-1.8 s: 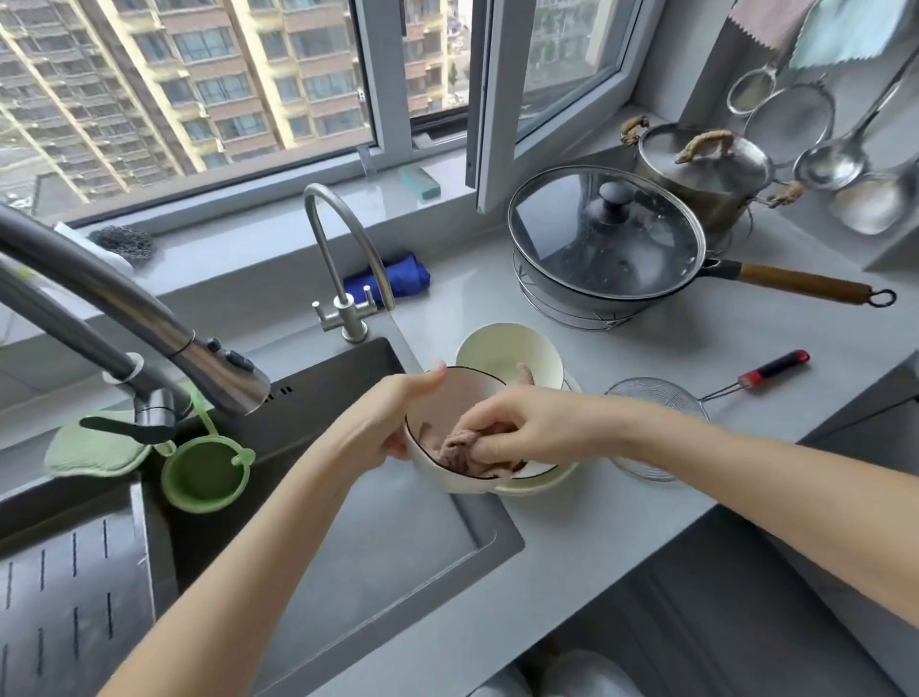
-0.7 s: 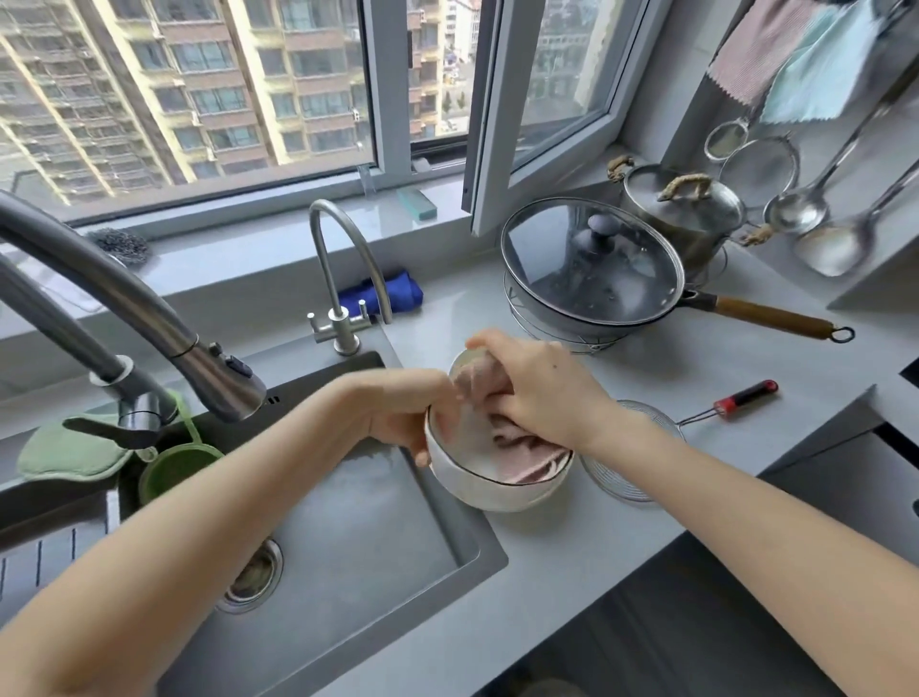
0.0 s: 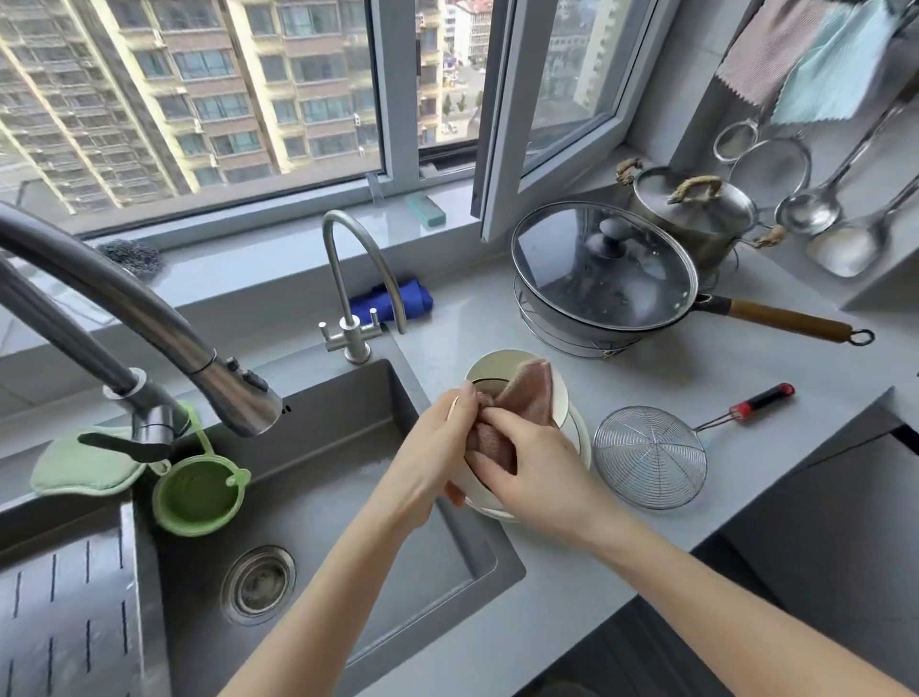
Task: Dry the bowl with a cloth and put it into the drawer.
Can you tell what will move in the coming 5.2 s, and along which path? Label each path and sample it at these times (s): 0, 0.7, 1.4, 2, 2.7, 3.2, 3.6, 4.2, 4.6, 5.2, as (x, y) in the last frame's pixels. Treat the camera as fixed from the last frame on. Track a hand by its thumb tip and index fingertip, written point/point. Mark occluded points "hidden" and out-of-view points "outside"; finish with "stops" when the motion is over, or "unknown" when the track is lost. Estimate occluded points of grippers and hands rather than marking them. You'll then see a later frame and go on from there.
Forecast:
white bowl with dark rim: (485, 438) (505, 478) (501, 476) (566, 367) outside outside hidden hidden outside outside
pink drying cloth: (514, 410) (498, 490) (473, 487) (639, 343) outside outside hidden hidden hidden hidden
left hand: (471, 378)/(502, 407) (481, 399)/(507, 453) (493, 408)/(493, 471) (555, 419)/(569, 393) (918, 543)/outside outside outside outside outside outside
right hand: (461, 449)/(454, 432) (483, 474)/(462, 462) (473, 502)/(507, 532) (612, 341)/(604, 284) outside outside unknown

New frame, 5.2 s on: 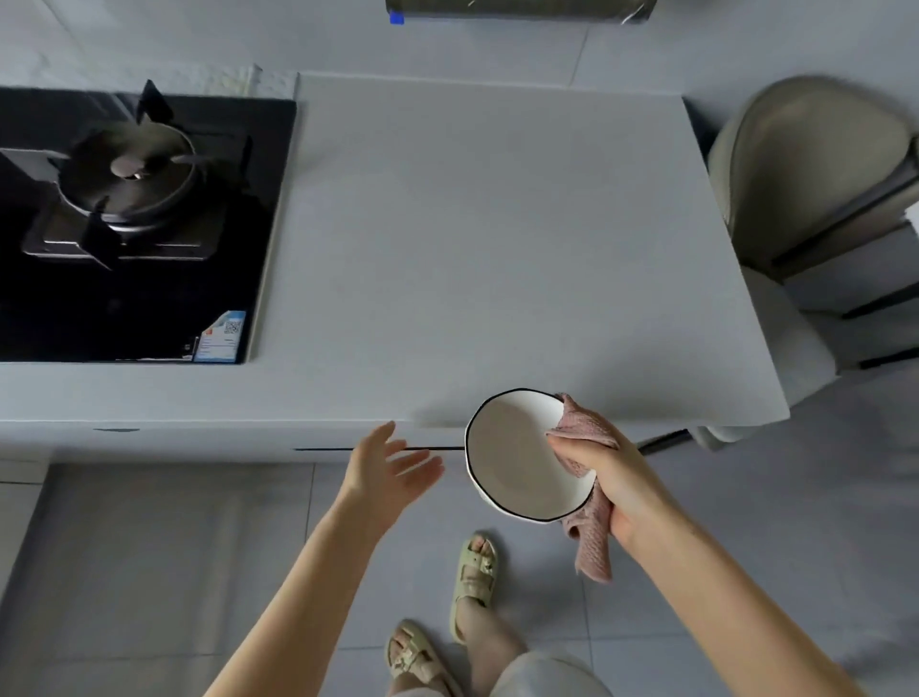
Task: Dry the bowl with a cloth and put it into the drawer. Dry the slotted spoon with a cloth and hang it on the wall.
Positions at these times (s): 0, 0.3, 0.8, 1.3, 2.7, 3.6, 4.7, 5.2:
white bowl with dark rim: (527, 454) (535, 479) (544, 525) (476, 543) (387, 591) outside hidden hidden
pink drying cloth: (586, 481) (593, 504) (608, 559) (529, 566) (430, 598) (281, 609) hidden outside
dish drawer with wire rack: (574, 438) (460, 450) (467, 485) (469, 577) (432, 611) (432, 611) hidden hidden
left hand: (404, 426)/(419, 443) (414, 430)/(403, 412) (423, 490)/(417, 478) (383, 625)/(391, 648) (360, 581)/(368, 582) (270, 617)/(285, 567) unknown
right hand: (543, 433)/(543, 396) (546, 461)/(543, 434) (561, 509)/(566, 474) (493, 530)/(502, 497) (399, 552)/(412, 552) (246, 542)/(214, 597) unknown

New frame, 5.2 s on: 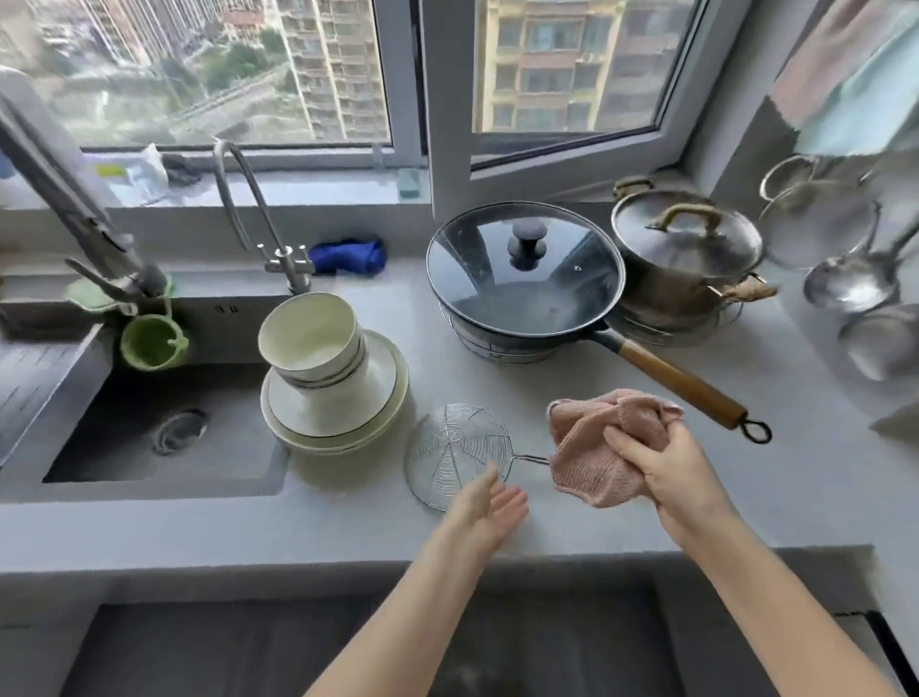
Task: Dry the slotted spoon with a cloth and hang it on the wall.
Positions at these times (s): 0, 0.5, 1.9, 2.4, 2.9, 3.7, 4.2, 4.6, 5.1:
pink drying cloth: (603, 446) (613, 447) (434, 362) (411, 370) (415, 405) (486, 388) (403, 388) (470, 337) (480, 349)
wire slotted spoon with red and black handle: (491, 457) (503, 405) (406, 397) (393, 408) (369, 408) (401, 394) (397, 364) (379, 384) (400, 376)
left hand: (504, 470)/(516, 484) (518, 417)/(524, 424) (424, 415)/(410, 429) (404, 432)/(390, 446) (382, 403)/(372, 433) (357, 417)/(365, 361) (376, 419)/(360, 420) (385, 405)/(361, 413) (423, 402)/(432, 425)
right hand: (602, 429)/(615, 398) (616, 425)/(629, 404) (408, 383)/(411, 346) (379, 397)/(373, 360) (377, 445)/(379, 388) (493, 347)/(494, 354) (384, 439)/(382, 414) (451, 390)/(448, 349) (513, 291)/(475, 302)

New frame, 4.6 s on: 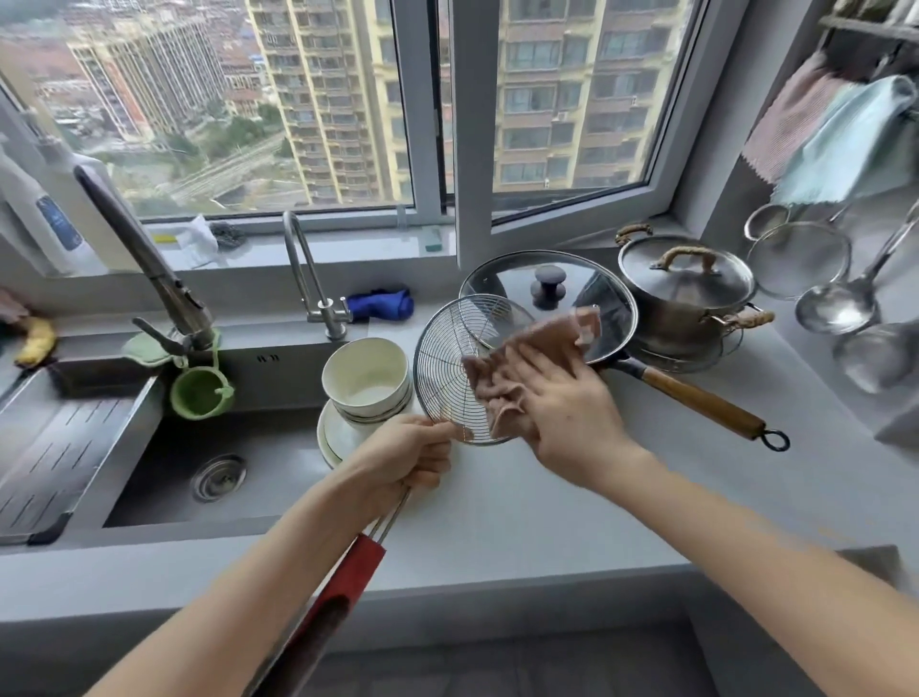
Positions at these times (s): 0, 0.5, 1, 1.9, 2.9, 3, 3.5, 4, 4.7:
pink drying cloth: (524, 366) (542, 374) (561, 369) (506, 417) (486, 344) (427, 394) (729, 319) outside outside
wire slotted spoon with red and black handle: (452, 410) (472, 402) (507, 417) (510, 382) (459, 358) (486, 340) (578, 365) (883, 311) outside
left hand: (456, 428)/(443, 434) (492, 423)/(506, 442) (506, 504)/(517, 516) (471, 461)/(493, 464) (462, 467)/(453, 418) (453, 470)/(453, 454) (477, 412)/(478, 398) (855, 335)/(833, 334) outside
right hand: (513, 413)/(503, 379) (568, 324)/(536, 335) (560, 364)/(574, 350) (505, 407)/(500, 382) (497, 373)/(481, 338) (447, 429)/(427, 394) (732, 345)/(713, 305) (889, 322)/(907, 332) outside

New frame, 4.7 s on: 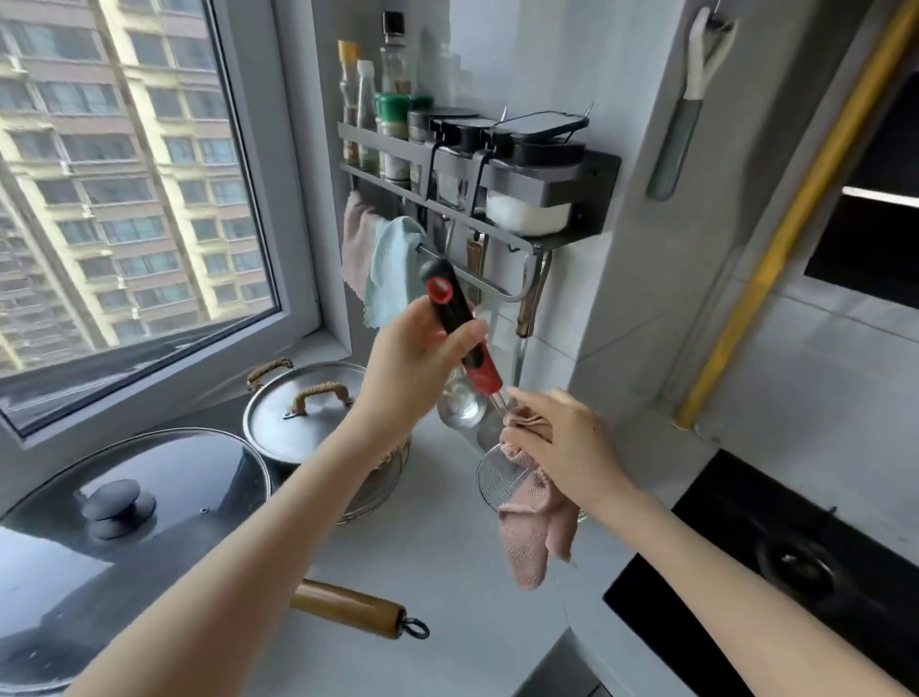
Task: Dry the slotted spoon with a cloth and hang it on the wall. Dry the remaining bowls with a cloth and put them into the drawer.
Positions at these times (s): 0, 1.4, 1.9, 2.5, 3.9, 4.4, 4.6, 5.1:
pink drying cloth: (536, 510) (555, 431) (553, 432) (500, 447) outside outside outside outside
wire slotted spoon with red and black handle: (500, 402) (479, 371) (467, 384) (465, 371) hidden hidden hidden hidden
left hand: (484, 327)/(472, 312) (507, 276)/(503, 262) (514, 275)/(516, 260) (463, 379)/(468, 361) outside outside outside outside
right hand: (503, 426)/(501, 394) (527, 363)/(535, 338) (527, 367)/(535, 340) (460, 388)/(468, 349) outside outside outside outside

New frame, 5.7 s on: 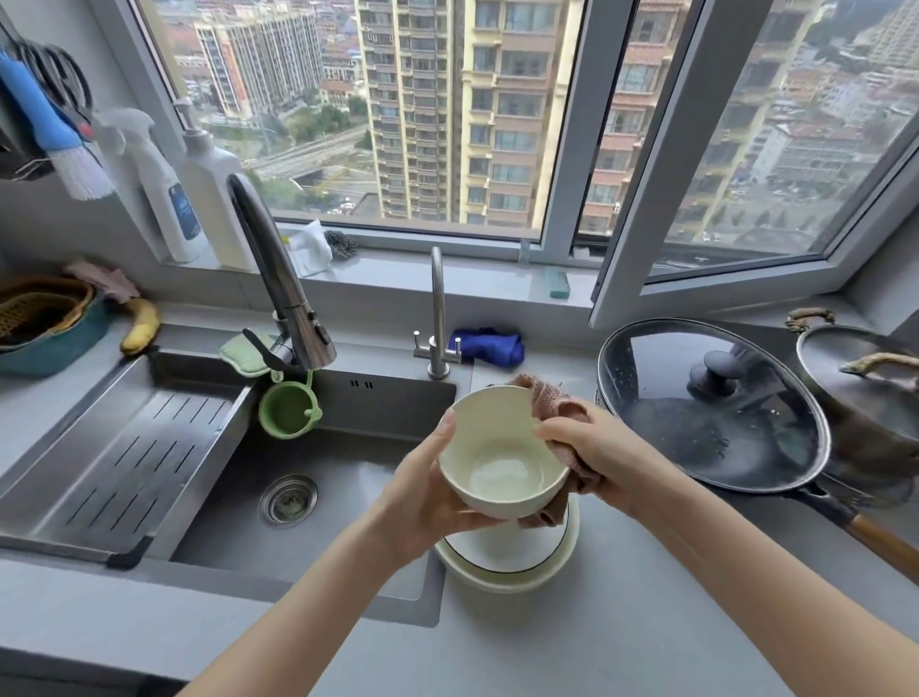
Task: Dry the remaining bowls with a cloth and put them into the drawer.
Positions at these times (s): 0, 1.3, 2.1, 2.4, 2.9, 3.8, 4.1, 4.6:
pink drying cloth: (557, 431) (416, 614) (415, 620) (491, 691) (483, 567) (493, 520) (532, 501) (537, 466)
cream textured bowl: (504, 453) (432, 611) (437, 601) (445, 586) (451, 600) (516, 607) (523, 562) (524, 546)
left hand: (455, 411)/(492, 433) (430, 528)/(451, 582) (437, 518)/(454, 560) (446, 510)/(432, 549) (437, 521)/(466, 559) (468, 583)/(506, 566) (476, 531)/(504, 512) (499, 519)/(533, 496)
right hand: (531, 434)/(526, 430) (447, 620)/(438, 615) (418, 637)/(406, 596) (409, 578)/(417, 636) (469, 646)/(457, 654) (511, 550)/(470, 477) (509, 504)/(517, 485) (530, 483)/(521, 447)

